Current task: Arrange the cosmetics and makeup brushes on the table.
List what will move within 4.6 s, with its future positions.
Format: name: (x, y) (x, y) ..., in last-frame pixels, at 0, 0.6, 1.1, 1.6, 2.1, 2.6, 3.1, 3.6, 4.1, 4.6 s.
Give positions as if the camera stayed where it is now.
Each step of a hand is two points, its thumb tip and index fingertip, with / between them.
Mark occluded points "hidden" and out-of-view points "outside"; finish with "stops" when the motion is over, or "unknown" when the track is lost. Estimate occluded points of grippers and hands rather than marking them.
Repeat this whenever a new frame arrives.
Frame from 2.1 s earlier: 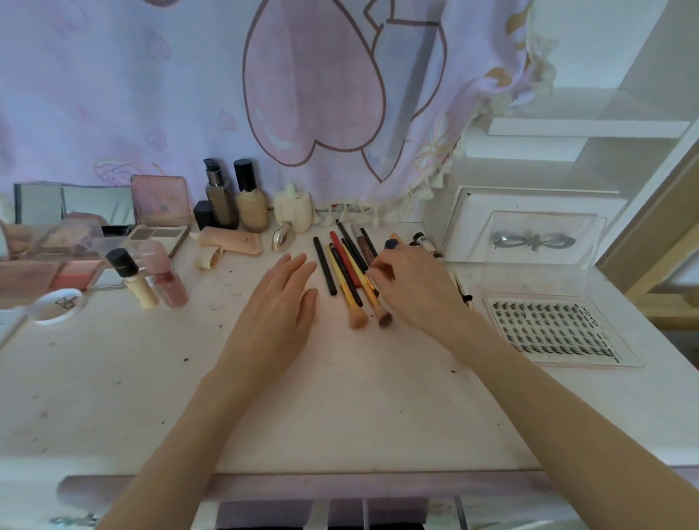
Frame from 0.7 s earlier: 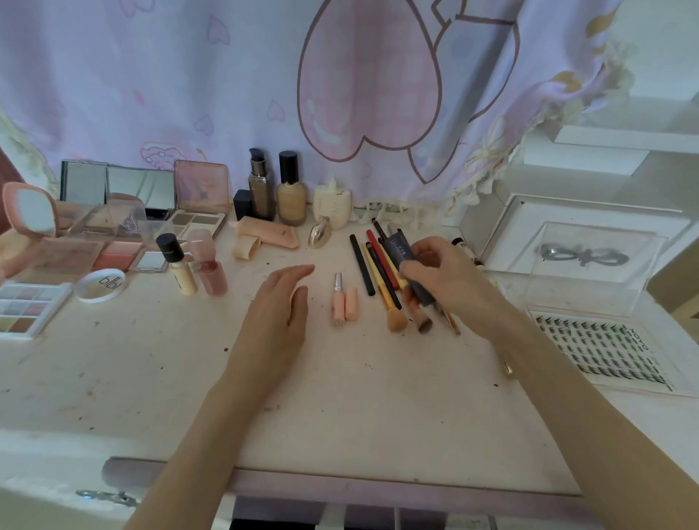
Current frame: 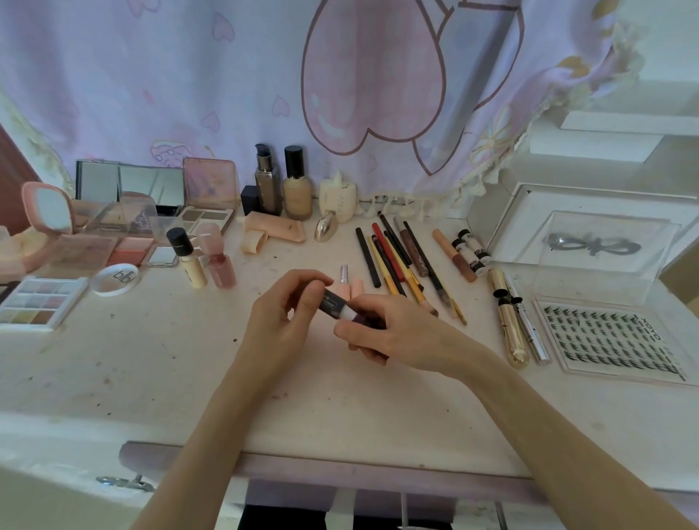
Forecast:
black lipstick tube: (366, 320) (378, 334) (361, 346) stops
black lipstick cap: (331, 304) (339, 343) (341, 334) stops
peach lip gloss with brown cap: (454, 255) (454, 255) (454, 255) (454, 255) (447, 246) (397, 217) (321, 268) (351, 280) (336, 266) (338, 259)
left hand: (320, 281)/(333, 278) (347, 309)/(335, 319) (336, 337)/(344, 316) (321, 304)/(329, 283) (312, 291)/(323, 262) (296, 286)/(303, 245) (329, 275)/(308, 271) (338, 283)/(332, 291) (322, 276)/(318, 282) (319, 274)/(321, 276)
right hand: (328, 324)/(333, 331) (362, 324)/(374, 312) (363, 357)/(356, 318) (401, 294)/(398, 277) (449, 242)/(461, 258) (398, 219)/(407, 228) (333, 230)/(327, 256) (348, 249)/(354, 254) (356, 242)/(356, 252) (363, 244)/(359, 243)

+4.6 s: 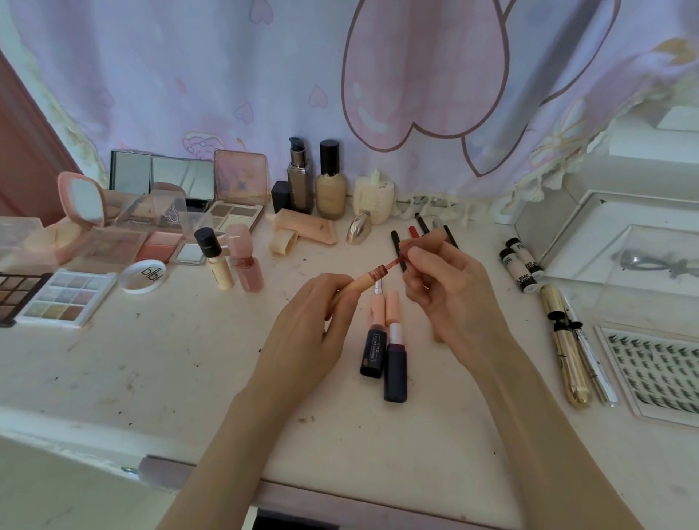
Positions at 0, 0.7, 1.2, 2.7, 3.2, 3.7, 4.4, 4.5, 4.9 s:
peach lip gloss with brown cap: (378, 273) (356, 241) (281, 232) (270, 240) stops
white lip tint with black ends: (518, 270) (518, 270) (518, 270) (515, 264) (454, 258) (342, 317) (297, 327) (327, 323) (308, 326)
left hand: (355, 289)/(356, 287) (339, 278)/(346, 278) (296, 349)/(300, 308) (339, 336)/(352, 292) (344, 311)/(336, 262) (327, 311)/(326, 313) (272, 293)/(290, 321) (300, 306)/(301, 325) (278, 303)/(283, 344)
right hand: (405, 255)/(401, 255) (339, 270)/(335, 255) (279, 247)/(281, 246) (521, 274)/(527, 268) (460, 248)/(463, 259) (348, 281)/(348, 320) (311, 319)/(320, 326) (332, 292)/(333, 315) (307, 285)/(329, 336)

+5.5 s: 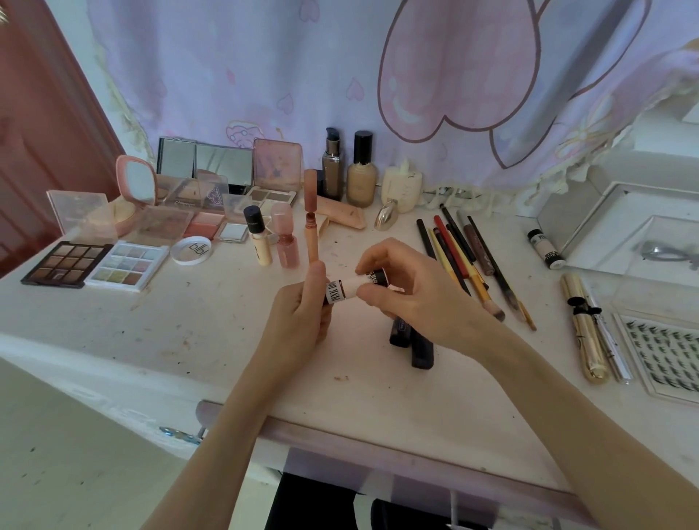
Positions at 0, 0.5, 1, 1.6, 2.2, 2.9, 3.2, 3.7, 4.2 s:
white lip tint with black ends: (354, 286) (348, 290) (350, 298) (348, 295) (359, 261) (335, 241) stops
white lip tint with black ends: (546, 249) (546, 249) (546, 249) (546, 249) (546, 249) (546, 249) (546, 249) (529, 248) (515, 246)
left hand: (322, 259)/(330, 311) (317, 258)/(324, 310) (319, 256)/(323, 307) (315, 263)/(330, 249) (308, 263)/(325, 250) (337, 312)/(323, 261) stops
right hand: (349, 283)/(354, 270) (352, 276)/(356, 290) (350, 298)/(342, 291) (344, 304)/(341, 297) (353, 270)/(351, 260) (332, 252)/(331, 237) (353, 249)/(351, 227) (536, 252)/(537, 253) (526, 254)/(521, 257)

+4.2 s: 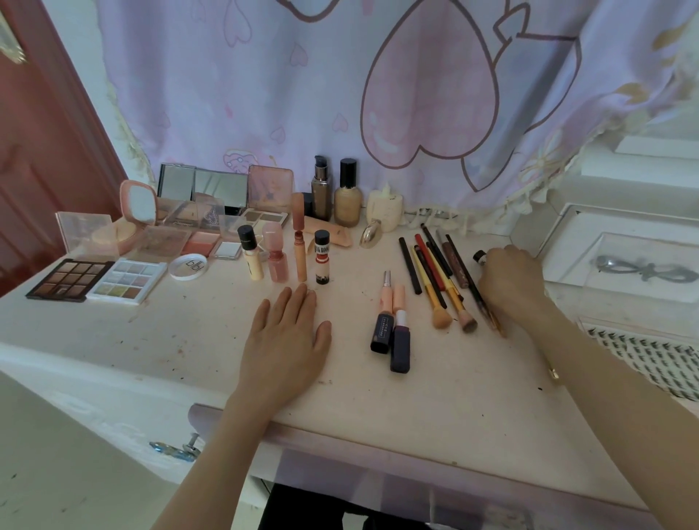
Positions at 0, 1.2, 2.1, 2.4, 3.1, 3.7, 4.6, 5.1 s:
white lip tint with black ends: (483, 260) (330, 303) (244, 276) (234, 278) (242, 274) stops
left hand: (324, 323)/(312, 279) (316, 285)/(322, 309) (242, 261)/(249, 236) (227, 263)/(233, 237) (228, 321)/(228, 276) (336, 320)/(344, 302) (359, 318)/(363, 279) (362, 314)/(365, 282)
right hand: (497, 268)/(493, 271) (341, 268)/(343, 297) (254, 296)/(252, 291) (240, 293)/(238, 293) (246, 289)/(252, 294) (393, 266)/(391, 259) (449, 259)/(463, 260) (457, 253)/(469, 268)

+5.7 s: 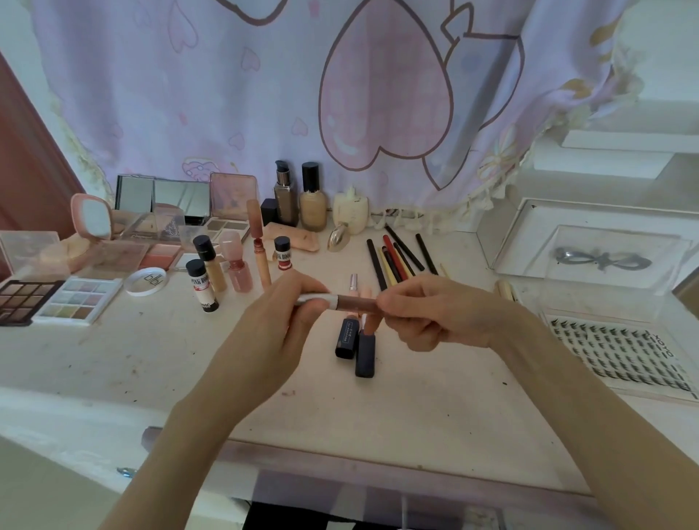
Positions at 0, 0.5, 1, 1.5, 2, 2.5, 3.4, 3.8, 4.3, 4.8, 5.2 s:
brown lip gloss with silver cap: (341, 303) (327, 307) (327, 304) (312, 294) (286, 261) (223, 261) stops
black makeup pencil: (376, 264) (376, 264) (376, 264) (376, 264) (376, 264) (376, 264) (376, 264) (376, 264) (376, 264) (377, 266) (375, 247)
left hand: (332, 294)/(330, 303) (322, 320)/(327, 294) (302, 299)/(301, 295) (274, 274)/(277, 252) (216, 280)/(224, 265) (196, 344)/(183, 303) (196, 346)/(184, 300) (195, 345)/(184, 311) (296, 351)/(304, 335) (333, 315)/(339, 282) (328, 313)/(339, 283)
right hand: (372, 297)/(364, 333) (361, 305)/(355, 334) (359, 316)/(351, 324) (342, 318)/(335, 318) (285, 290)/(280, 287) (232, 281)/(224, 284) (232, 299)/(232, 292) (241, 304)/(238, 292) (339, 276)/(336, 268) (374, 258)/(380, 257) (373, 249)/(384, 261)

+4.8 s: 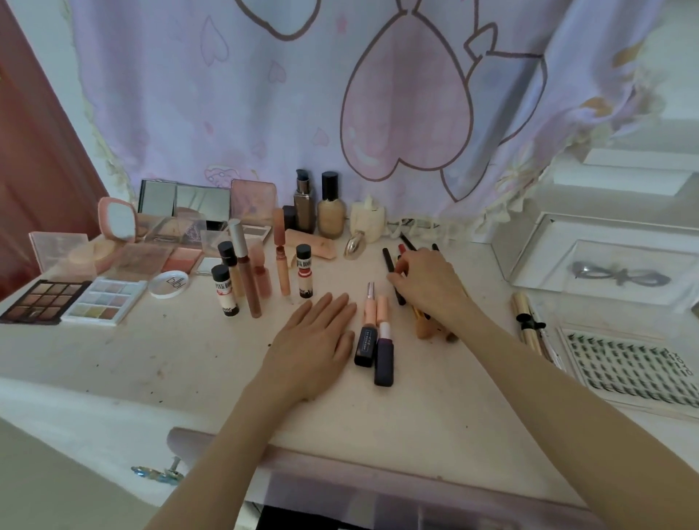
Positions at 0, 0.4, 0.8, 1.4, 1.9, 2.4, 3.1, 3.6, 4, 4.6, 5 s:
black makeup pencil: (393, 275) (393, 257) (416, 269) (577, 292) (575, 260) (503, 259) (474, 282) (446, 302) (436, 321) (418, 289) (447, 271)
black pencil cap: hidden hidden hidden hidden hidden hidden hidden (420, 276) (383, 277) (372, 301) (390, 296)
bunch of makeup brushes and pencils: (426, 311) (426, 311) (426, 311) (426, 311) (426, 311) (426, 311) (426, 311) (426, 311) (426, 311) (417, 263) (428, 255)
left hand: (351, 323)/(356, 290) (348, 321)/(358, 291) (377, 284)/(379, 252) (541, 274)/(553, 257) (563, 244)/(593, 239) (481, 237)/(495, 232) (447, 297)/(445, 293) (429, 278)/(446, 266) (371, 256)/(384, 246) (376, 277)/(376, 269) (392, 272)/(392, 267)
right hand: (391, 267)/(396, 266) (391, 258)/(401, 270) (424, 264)/(421, 265) (569, 280)/(558, 292) (570, 254)/(553, 273) (503, 273)/(490, 275) (470, 262)/(452, 264) (436, 302)/(420, 306) (433, 328)/(419, 326) (413, 283)/(406, 288) (443, 262)/(436, 265)

